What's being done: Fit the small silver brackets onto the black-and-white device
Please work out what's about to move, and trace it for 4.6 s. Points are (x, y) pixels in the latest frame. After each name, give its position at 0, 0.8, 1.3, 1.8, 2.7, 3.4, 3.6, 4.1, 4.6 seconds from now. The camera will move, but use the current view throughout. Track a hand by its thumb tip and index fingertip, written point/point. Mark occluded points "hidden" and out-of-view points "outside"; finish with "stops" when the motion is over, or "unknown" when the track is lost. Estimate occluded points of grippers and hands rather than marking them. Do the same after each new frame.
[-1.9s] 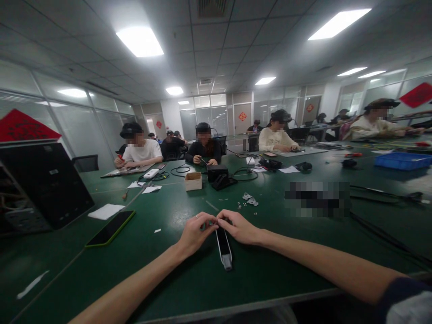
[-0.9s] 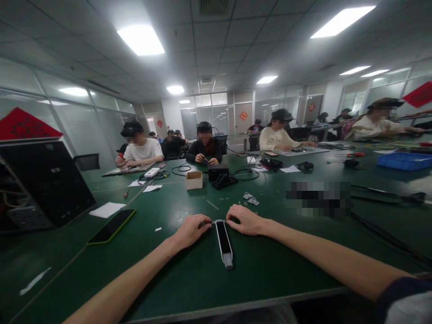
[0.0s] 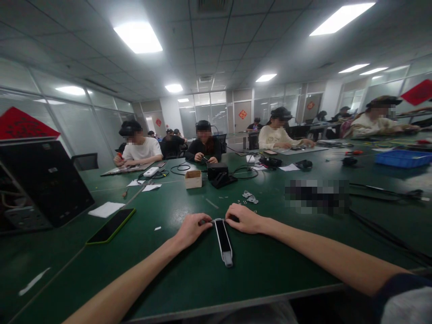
right hand: (227, 220)/(228, 221) (227, 220)/(228, 221) (235, 204)/(235, 205) (246, 202)/(246, 203) (249, 207)/(251, 209) (237, 212)/(237, 211) (231, 220)/(230, 218) stops

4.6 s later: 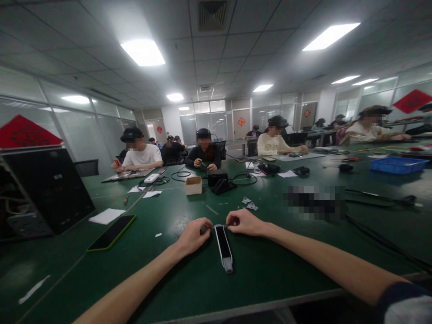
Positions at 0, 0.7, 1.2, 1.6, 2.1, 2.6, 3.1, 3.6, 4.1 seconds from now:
left hand: (209, 231)/(213, 229) (209, 226)/(212, 224) (218, 231)/(218, 230) (218, 232)/(218, 228) (209, 232)/(210, 230) (210, 232)/(212, 230) (213, 232)/(213, 229) (212, 231)/(213, 230) (215, 229)/(215, 227)
right hand: (230, 229)/(227, 227) (227, 222)/(224, 223) (221, 231)/(219, 232) (222, 230)/(223, 227) (229, 228)/(229, 227) (228, 228)/(228, 228) (228, 228)/(228, 229) (228, 228)/(228, 228) (257, 194)/(267, 187)

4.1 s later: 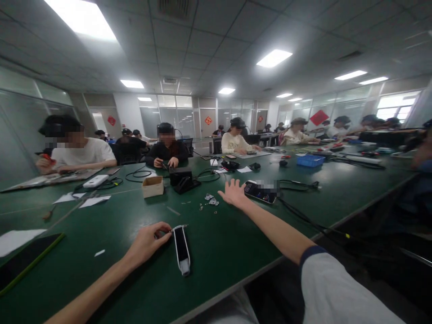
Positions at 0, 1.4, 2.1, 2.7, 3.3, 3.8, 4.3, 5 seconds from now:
right hand: (217, 190)/(226, 183) (206, 204)/(206, 205) (197, 219)/(197, 218) (187, 230)/(185, 227) (187, 229)/(185, 227) (199, 204)/(202, 190) (230, 189)/(239, 189) (226, 191)/(235, 190)

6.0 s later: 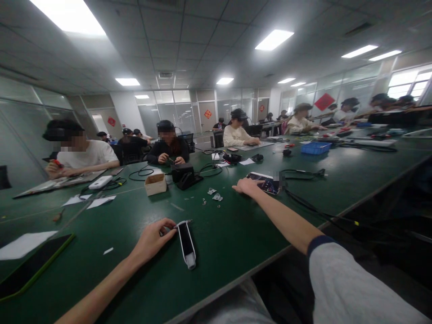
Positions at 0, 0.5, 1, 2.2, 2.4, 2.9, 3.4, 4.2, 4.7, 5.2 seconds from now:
small silver bracket: (211, 192) (211, 192) (211, 192) (211, 192) (211, 192) (211, 193) (210, 195) (212, 192) (200, 189) (170, 223)
left hand: (176, 229)/(176, 227) (176, 229)/(177, 227) (177, 229)/(177, 227) (175, 228)/(177, 227) (174, 228)/(177, 227) (175, 232)/(176, 227) (174, 233)/(173, 230) (174, 233)/(174, 230) (174, 231)/(172, 226) (168, 222)/(171, 222)

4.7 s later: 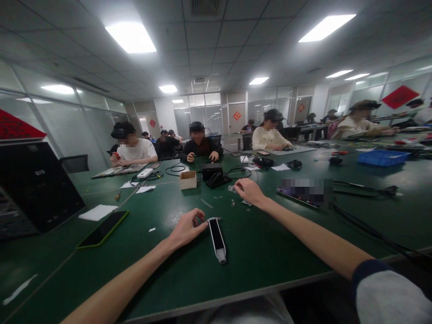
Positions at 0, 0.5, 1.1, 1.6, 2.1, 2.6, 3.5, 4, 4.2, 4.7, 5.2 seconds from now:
small silver bracket: (232, 188) (206, 214) (196, 222) (199, 225) (202, 224) (202, 228) (200, 225) stops
small silver bracket: (246, 202) (246, 202) (246, 202) (246, 202) (246, 202) (240, 208) (227, 220) (225, 222) (225, 221) stops
left hand: (207, 222)/(205, 218) (205, 213)/(206, 213) (197, 217)/(197, 216) (198, 219)/(199, 219) (201, 219)/(201, 220) (200, 221)/(202, 223) (202, 225)/(203, 225) stops
right hand: (235, 186)/(236, 188) (210, 216)/(212, 217) (222, 218)/(220, 219) (222, 220)/(221, 221) (222, 220)/(221, 221) (232, 201)/(232, 201) (227, 214)/(225, 216) (223, 217)/(220, 220) (222, 217)/(219, 218) (221, 222)/(219, 220) (236, 200)/(234, 201)

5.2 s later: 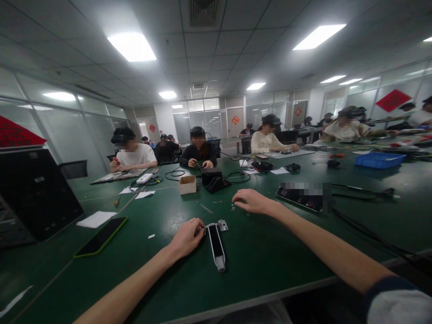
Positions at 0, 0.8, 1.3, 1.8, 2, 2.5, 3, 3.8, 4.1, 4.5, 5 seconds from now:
left hand: (203, 230)/(204, 230) (203, 231)/(204, 230) (203, 231)/(204, 230) (203, 231)/(204, 230) (203, 231)/(204, 230) (203, 231)/(204, 230) (205, 230)/(206, 231) (205, 230)/(205, 229) (203, 227)/(199, 232) (208, 226)/(198, 244) (208, 227)/(204, 239)
right hand: (236, 205)/(234, 206) (228, 222)/(228, 221) (224, 223)/(222, 225) (223, 224)/(221, 224) (222, 225)/(220, 225) (222, 225)/(219, 224) (224, 226)/(221, 224) (235, 208)/(232, 207) (237, 210)/(233, 209) (234, 210)/(232, 211) (221, 219)/(219, 221)

